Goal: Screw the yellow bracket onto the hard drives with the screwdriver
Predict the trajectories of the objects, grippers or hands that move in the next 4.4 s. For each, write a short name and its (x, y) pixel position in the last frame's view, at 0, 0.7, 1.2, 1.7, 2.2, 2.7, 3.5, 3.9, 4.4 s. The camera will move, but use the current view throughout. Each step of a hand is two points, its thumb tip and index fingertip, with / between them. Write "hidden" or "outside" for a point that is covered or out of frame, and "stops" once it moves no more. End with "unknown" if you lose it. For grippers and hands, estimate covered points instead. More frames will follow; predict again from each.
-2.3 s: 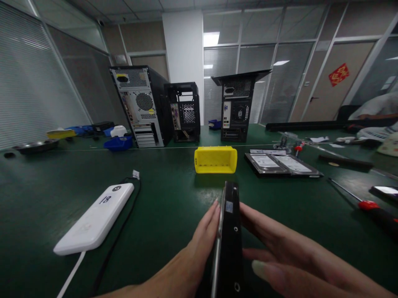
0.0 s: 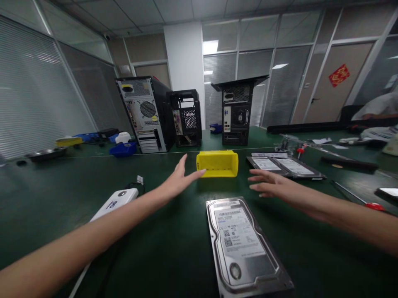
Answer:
left hand: (204, 173)/(186, 155) (203, 176)/(206, 159) (196, 179)/(202, 159) (201, 179)/(205, 167) (202, 180)/(205, 167) (203, 179)/(206, 168) (202, 167)/(203, 155) (202, 166)/(203, 154) (198, 158)/(192, 150)
right hand: (251, 183)/(250, 172) (236, 169)/(240, 171) (215, 173)/(211, 170) (206, 175)/(205, 171) (205, 176)/(204, 171) (205, 175)/(204, 172) (205, 176)/(204, 173) (205, 172)/(205, 172) (248, 195)/(241, 196)

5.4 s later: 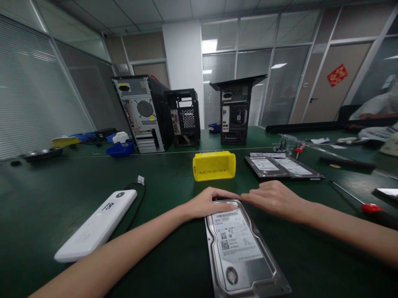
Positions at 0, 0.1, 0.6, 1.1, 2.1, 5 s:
red and black screwdriver: (371, 209) (371, 209) (371, 209) (371, 209) (371, 209) (277, 161)
left hand: (237, 209)/(242, 197) (237, 209)/(242, 198) (237, 210)/(241, 198) (237, 209)/(242, 198) (237, 210)/(236, 185) (238, 208)/(245, 197)
right hand: (251, 201)/(240, 198) (250, 202)/(240, 198) (250, 201)/(238, 196) (252, 205)/(238, 199) (250, 203)/(237, 194) (320, 140)/(307, 125)

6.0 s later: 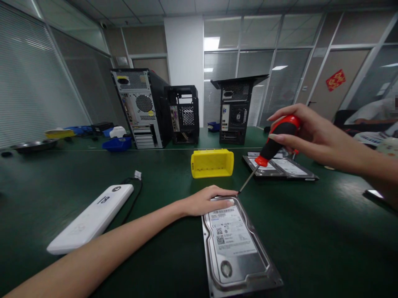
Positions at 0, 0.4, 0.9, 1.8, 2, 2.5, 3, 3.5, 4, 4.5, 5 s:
red and black screwdriver: (264, 157) (263, 159) (250, 154) (251, 156) (249, 157) stops
right hand: (276, 139)/(271, 120) (273, 142)/(268, 124) (245, 139)/(254, 126) (253, 135)/(249, 129) (249, 135)/(244, 129) (255, 132)/(242, 120) (242, 132)/(239, 125) stops

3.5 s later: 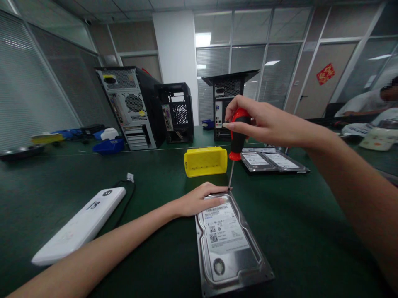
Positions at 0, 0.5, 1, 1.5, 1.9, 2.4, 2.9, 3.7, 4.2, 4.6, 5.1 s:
left hand: (225, 200)/(230, 188) (226, 200)/(231, 189) (226, 200)/(230, 190) (226, 200)/(230, 189) (226, 200)/(230, 189) (225, 201)/(230, 190) (225, 200)/(229, 190) (225, 201)/(229, 190) (225, 201)/(230, 190) (224, 200)/(229, 187) (232, 198)/(237, 195)
right hand: (229, 128)/(225, 121) (231, 127)/(228, 120) (230, 129)/(227, 122) (230, 130)/(226, 122) (230, 130)/(226, 122) (234, 130)/(224, 118) (224, 134)/(224, 122) (227, 126)/(230, 123) (234, 121)/(226, 121) (225, 126)/(222, 122) (233, 123)/(225, 120)

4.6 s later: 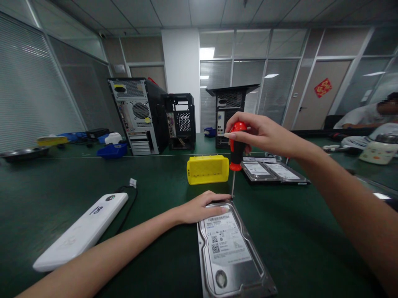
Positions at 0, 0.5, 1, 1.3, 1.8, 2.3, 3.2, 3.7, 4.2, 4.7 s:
left hand: (226, 209)/(231, 196) (234, 208)/(239, 204) (231, 201)/(239, 205) stops
right hand: (229, 139)/(226, 134) (236, 137)/(229, 133) (228, 140)/(232, 131) (229, 133)/(229, 134) (227, 136)/(230, 134) (225, 138)/(232, 133) (225, 134)/(233, 134) (229, 126)/(237, 136) (230, 129)/(234, 138) (230, 130)/(223, 134)

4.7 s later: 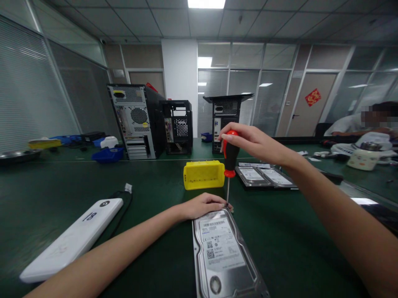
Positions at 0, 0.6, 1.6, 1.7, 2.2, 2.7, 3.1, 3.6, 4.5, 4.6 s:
right hand: (225, 138)/(219, 141) (226, 134)/(221, 140) (221, 141)/(223, 138) (221, 142)/(224, 139) (222, 136)/(219, 134) (224, 135)/(223, 135) (224, 137)/(222, 139) (223, 132)/(225, 134) (227, 133)/(218, 133) (223, 138)/(220, 132)

